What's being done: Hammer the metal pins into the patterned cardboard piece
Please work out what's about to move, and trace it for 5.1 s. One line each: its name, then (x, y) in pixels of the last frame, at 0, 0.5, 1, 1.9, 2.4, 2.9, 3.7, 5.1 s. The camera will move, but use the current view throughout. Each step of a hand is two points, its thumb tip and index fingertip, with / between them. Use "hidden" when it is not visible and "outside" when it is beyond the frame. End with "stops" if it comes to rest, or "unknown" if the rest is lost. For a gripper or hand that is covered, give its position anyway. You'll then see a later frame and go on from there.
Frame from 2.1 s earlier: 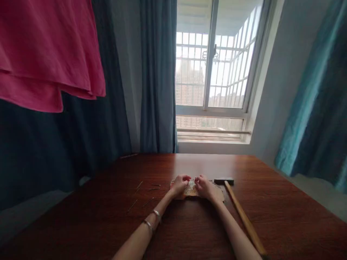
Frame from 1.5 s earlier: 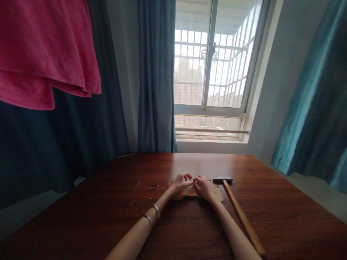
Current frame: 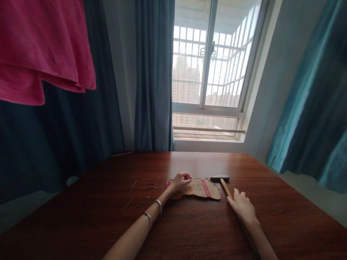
wooden-handled hammer: (233, 202) (234, 193) (215, 193) (207, 195) (208, 193) (207, 193) (205, 193) (203, 195)
right hand: (230, 196)/(234, 193) (230, 188)/(230, 192) (209, 184)/(207, 185) (201, 184)/(198, 183) (202, 184)/(199, 181) unknown

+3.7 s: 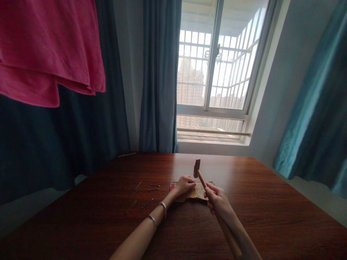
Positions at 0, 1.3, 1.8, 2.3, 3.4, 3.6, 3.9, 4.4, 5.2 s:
wooden-handled hammer: (210, 197) (208, 199) (211, 197) (210, 199) (211, 198) (213, 196) (216, 198) (233, 197) (239, 201)
left hand: (196, 184)/(194, 187) (196, 184)/(194, 188) (195, 184)/(192, 189) (195, 185)/(194, 188) (195, 185)/(195, 188) (194, 186)/(196, 185) (189, 184)/(195, 177) (185, 182)/(192, 176) (185, 183)/(193, 177)
right hand: (206, 187)/(203, 183) (203, 188)/(200, 185) (206, 187)/(204, 182) (205, 188)/(202, 185) (205, 188)/(203, 184) (208, 186)/(205, 182) (211, 186)/(208, 182) (229, 192)/(229, 185) (238, 200)/(236, 193)

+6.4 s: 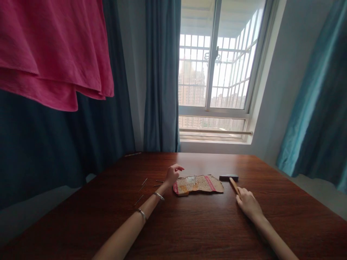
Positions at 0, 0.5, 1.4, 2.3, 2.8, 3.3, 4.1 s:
thin metal pin: (160, 182) (160, 182) (162, 181) (193, 193) (194, 193) (199, 187) (198, 176)
left hand: (178, 171)/(184, 170) (153, 178)/(155, 178) (162, 181)/(161, 184) (190, 197)/(192, 196) (191, 197)/(193, 196) (190, 183)/(193, 180) (196, 183)/(196, 167)
right hand: (240, 196)/(237, 189) (236, 190)/(233, 185) (229, 194)/(224, 193) (193, 194)/(193, 199) (193, 195)/(193, 196) (200, 186)/(200, 187) (198, 174)/(197, 175)

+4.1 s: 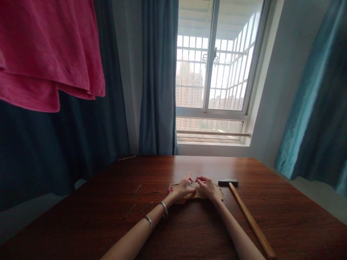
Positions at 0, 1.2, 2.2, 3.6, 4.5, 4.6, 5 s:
left hand: (194, 190)/(194, 173) (194, 190)/(195, 175) (193, 183)/(194, 182) stops
right hand: (197, 180)/(195, 181) (197, 183)/(195, 185) (197, 183)/(194, 185) (197, 184)/(195, 185) (198, 185)/(196, 186) (198, 185)/(195, 186) (212, 175)/(209, 173)

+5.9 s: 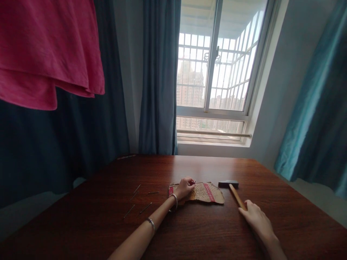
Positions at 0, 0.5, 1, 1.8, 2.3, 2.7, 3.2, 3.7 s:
wooden-handled hammer: (245, 209) (241, 202) (215, 199) stops
right hand: (243, 208)/(244, 207) (240, 199)/(239, 200) (212, 191)/(210, 184) (209, 191)/(207, 184) stops

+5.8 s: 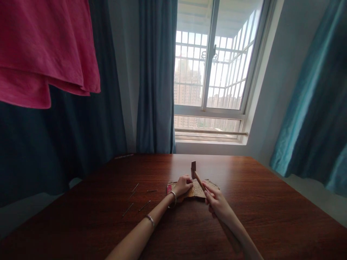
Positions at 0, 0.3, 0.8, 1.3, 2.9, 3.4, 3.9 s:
wooden-handled hammer: hidden (209, 197) (212, 198) (211, 198) (209, 196) (209, 200) (220, 200)

